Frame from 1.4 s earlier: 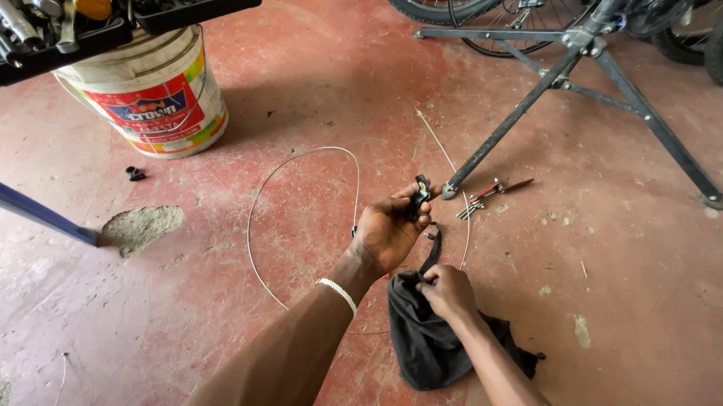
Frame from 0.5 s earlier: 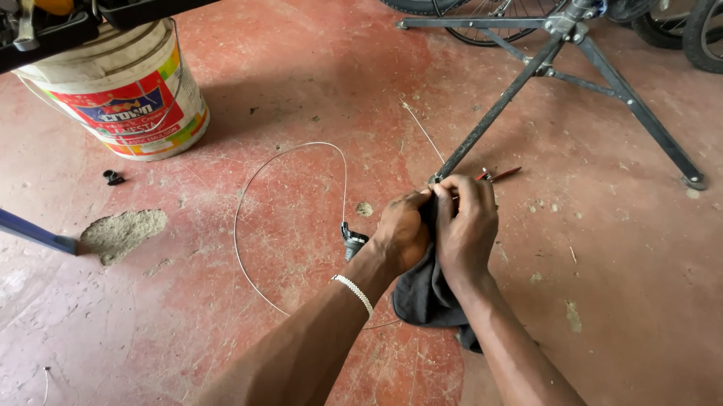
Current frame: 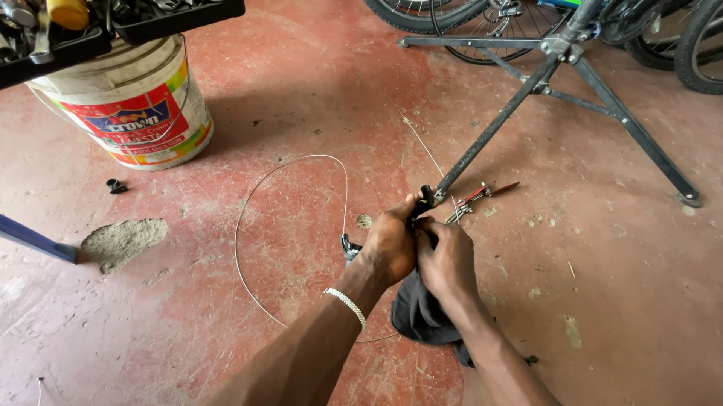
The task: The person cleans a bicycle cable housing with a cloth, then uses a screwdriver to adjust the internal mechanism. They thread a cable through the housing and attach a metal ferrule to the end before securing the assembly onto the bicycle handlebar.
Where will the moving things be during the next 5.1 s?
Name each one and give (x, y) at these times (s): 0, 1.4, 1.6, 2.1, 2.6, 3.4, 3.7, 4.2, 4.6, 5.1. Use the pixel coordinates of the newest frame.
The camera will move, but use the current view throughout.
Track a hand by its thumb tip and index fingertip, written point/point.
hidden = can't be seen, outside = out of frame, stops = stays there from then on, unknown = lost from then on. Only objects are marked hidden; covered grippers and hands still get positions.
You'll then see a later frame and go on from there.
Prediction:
black cloth: (423, 307) (436, 315) (440, 304) (439, 305) (433, 313) (438, 309) (448, 308) stops
small black shifter cover: (421, 204) (448, 201) (433, 205) (441, 200) (447, 211) (468, 209) (441, 203) (459, 221) (458, 230) (459, 235)
left hand: (408, 197)/(426, 196) (442, 194)/(462, 181) (430, 196)/(442, 182) (439, 180)/(456, 174) (447, 196)/(462, 194) (453, 190)/(480, 190) (437, 207)/(447, 189) (465, 229)/(475, 213) (457, 239)/(472, 228) (458, 239)/(473, 231)
right hand: (414, 234)/(412, 233) (445, 219)/(443, 215) (441, 229)/(436, 224) (450, 228)/(445, 231) (447, 224)/(453, 227) (459, 222)/(455, 243) (477, 226)/(474, 240) (468, 225)/(478, 219) (470, 230)/(469, 223) (479, 233)/(474, 231)

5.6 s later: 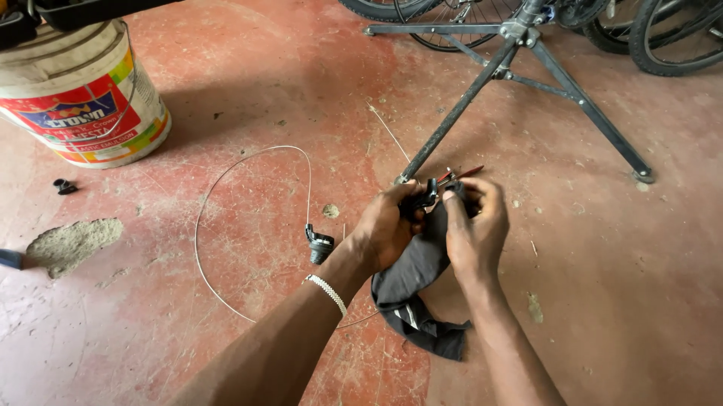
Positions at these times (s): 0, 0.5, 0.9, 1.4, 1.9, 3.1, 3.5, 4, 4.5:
black cloth: (413, 276) (393, 294) (388, 293) (396, 276) (397, 286) (406, 267) (412, 277) (380, 291) (380, 291)
small black shifter cover: (423, 197) (413, 191) (415, 187) (406, 187) (418, 200) (426, 209) (417, 218) (373, 220) (325, 239)
left hand: (416, 182)/(428, 184) (399, 183)/(416, 183) (372, 159)/(434, 173) (395, 168)/(414, 172) (409, 178)/(416, 188) (419, 202)/(422, 206) (413, 211)/(410, 224) (363, 206)/(356, 221) (330, 243)/(328, 242)
right hand: (448, 191)/(461, 177) (406, 212)/(403, 210) (391, 214)/(397, 207) (455, 192)/(438, 187) (423, 199)/(428, 197) (436, 210)/(434, 195) (430, 210)/(429, 211) (374, 233)/(379, 212) (324, 260)/(334, 241)

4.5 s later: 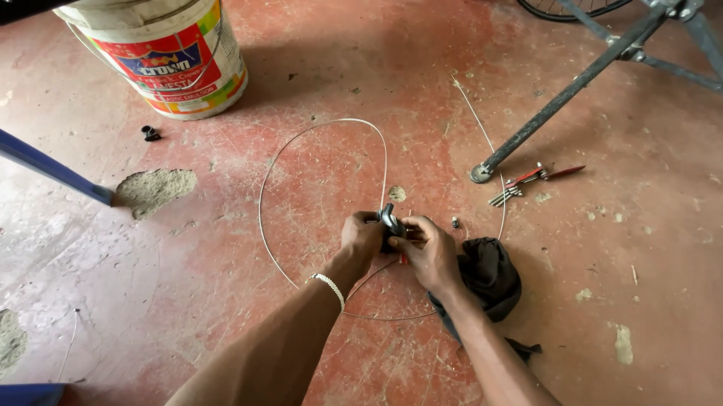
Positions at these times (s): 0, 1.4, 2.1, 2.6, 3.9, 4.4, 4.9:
small black shifter cover: (391, 220) (458, 142) (454, 168) (468, 168) (464, 156) (456, 160) (414, 203)
black twist shifter body: (385, 237) (479, 165) (481, 192) (507, 196) (504, 208) (486, 194) (414, 210)
thin steel gear cable: (260, 205) (281, 233) (288, 242) (284, 248) (292, 245) (305, 241) (313, 231)
left hand: (391, 223)/(388, 221) (446, 113)/(464, 130) (458, 140)/(462, 159) (482, 132)/(483, 152) (478, 178)/(474, 146) (448, 146)/(464, 135) (397, 195)/(419, 208)
right hand: (387, 242)/(399, 223) (452, 176)/(480, 134) (473, 182)/(474, 153) (484, 172)/(485, 154) (481, 189)/(480, 158) (450, 194)/(477, 160) (397, 220)/(425, 216)

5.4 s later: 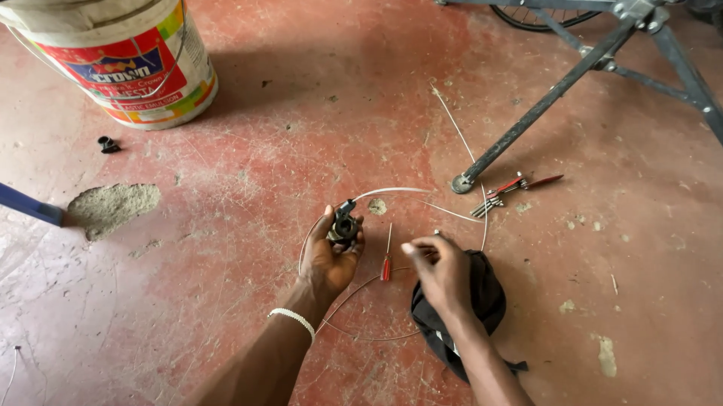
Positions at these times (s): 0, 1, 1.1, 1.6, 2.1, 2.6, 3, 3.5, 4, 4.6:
small black shifter cover: (343, 217) (351, 207) (350, 211) (355, 208) (386, 204) (407, 198) (425, 194) (436, 199) (444, 199) (421, 191)
black twist shifter body: (343, 231) (352, 219) (351, 223) (356, 220) (387, 218) (405, 216) (422, 215) (431, 219) (438, 219) (421, 209)
thin steel gear cable: (302, 257) (300, 250) (300, 251) (334, 319) (288, 270) (280, 275) stops
red-handled screwdriver: (386, 262) hidden hidden (409, 230) (442, 233) (446, 245) (457, 244) (473, 254) (484, 255) (438, 273)
left hand: (324, 205)/(341, 218) (330, 200)/(351, 207) (331, 204)/(352, 210) (337, 205)/(351, 209) (368, 195)/(396, 191) (380, 186)/(418, 189) (401, 185)/(424, 192) (415, 186)/(438, 196) (422, 188)/(445, 199) (394, 176)/(427, 181)
right hand: (406, 245)/(413, 243) (378, 209)/(378, 208) (377, 207)/(379, 205) (395, 239)/(392, 254) (415, 233)/(411, 229) (419, 243)/(423, 231) (432, 241)/(439, 226) (445, 242)/(442, 234) (457, 241)/(453, 233) (415, 269)/(411, 262)

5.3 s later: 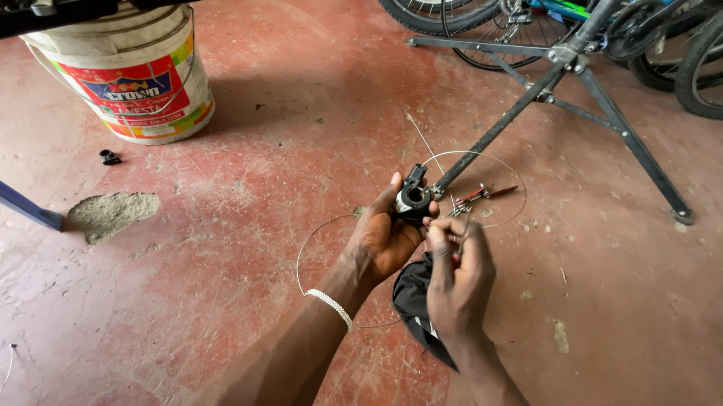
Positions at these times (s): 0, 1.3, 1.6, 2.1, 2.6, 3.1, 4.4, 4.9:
small black shifter cover: (412, 189) (432, 199) (429, 196) (404, 185) (395, 191) stops
black twist shifter body: (412, 204) (426, 214) (424, 211) (402, 200) (395, 205) stops
red-handled screwdriver: (461, 244) (462, 239) (470, 234) (467, 207) (456, 207) (453, 205) (449, 207) (447, 200)
left hand: (394, 176)/(418, 182) (421, 185)/(436, 197) (415, 183)/(434, 195) (387, 172)/(403, 188) (382, 175)/(395, 186) (387, 179)/(399, 189) (389, 179)/(396, 192) (387, 179)/(394, 192)
right hand: (435, 232)/(434, 229) (437, 221)/(439, 216) (433, 224)/(435, 215) (460, 218)/(453, 196) (443, 199)/(451, 189) (445, 199)/(445, 196) (428, 197)/(436, 183) (428, 196)/(440, 168)

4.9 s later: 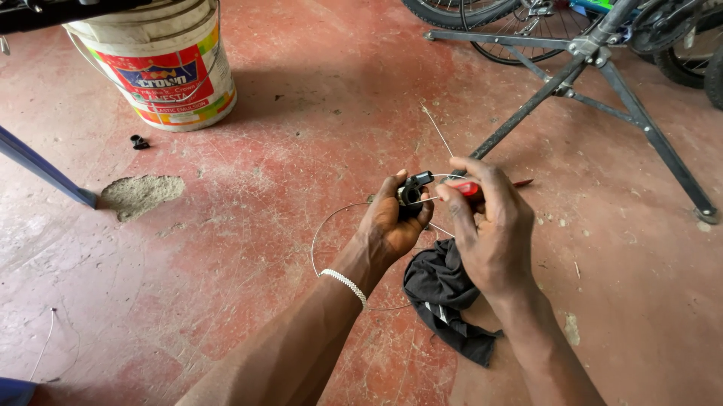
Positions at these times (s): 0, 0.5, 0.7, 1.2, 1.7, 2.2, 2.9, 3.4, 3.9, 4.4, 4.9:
small black shifter cover: (412, 188) (411, 188) (410, 188) (409, 189) (407, 190) (406, 195) (405, 200) (395, 194) (391, 196) (387, 189) (394, 195)
black twist shifter body: (410, 201) (408, 201) (408, 200) (405, 200) (404, 203) (402, 206) (402, 212) (392, 206) (389, 207) (385, 201) (390, 207)
red-handled screwdriver: (460, 191) (460, 180) (452, 196) (462, 195) (463, 192) (449, 196) (450, 203) (439, 201) (431, 201) (430, 210) (442, 209)
left hand: (400, 172)/(407, 186) (400, 173)/(406, 186) (398, 172)/(403, 187) (397, 171)/(403, 186) (396, 174)/(401, 189) (393, 176)/(400, 192) (393, 180)/(400, 196) (382, 176)/(391, 190) (379, 179)/(388, 193) (374, 172)/(384, 185) (381, 178)/(388, 192)
right hand: (441, 186)/(454, 159) (448, 172)/(451, 157) (438, 179)/(458, 195) (428, 184)/(466, 203) (433, 182)/(462, 193) (418, 190)/(447, 197) (415, 194)/(442, 204) (426, 198)/(440, 195) (418, 200)/(426, 196) (418, 211)/(434, 204) (428, 204)/(442, 200)

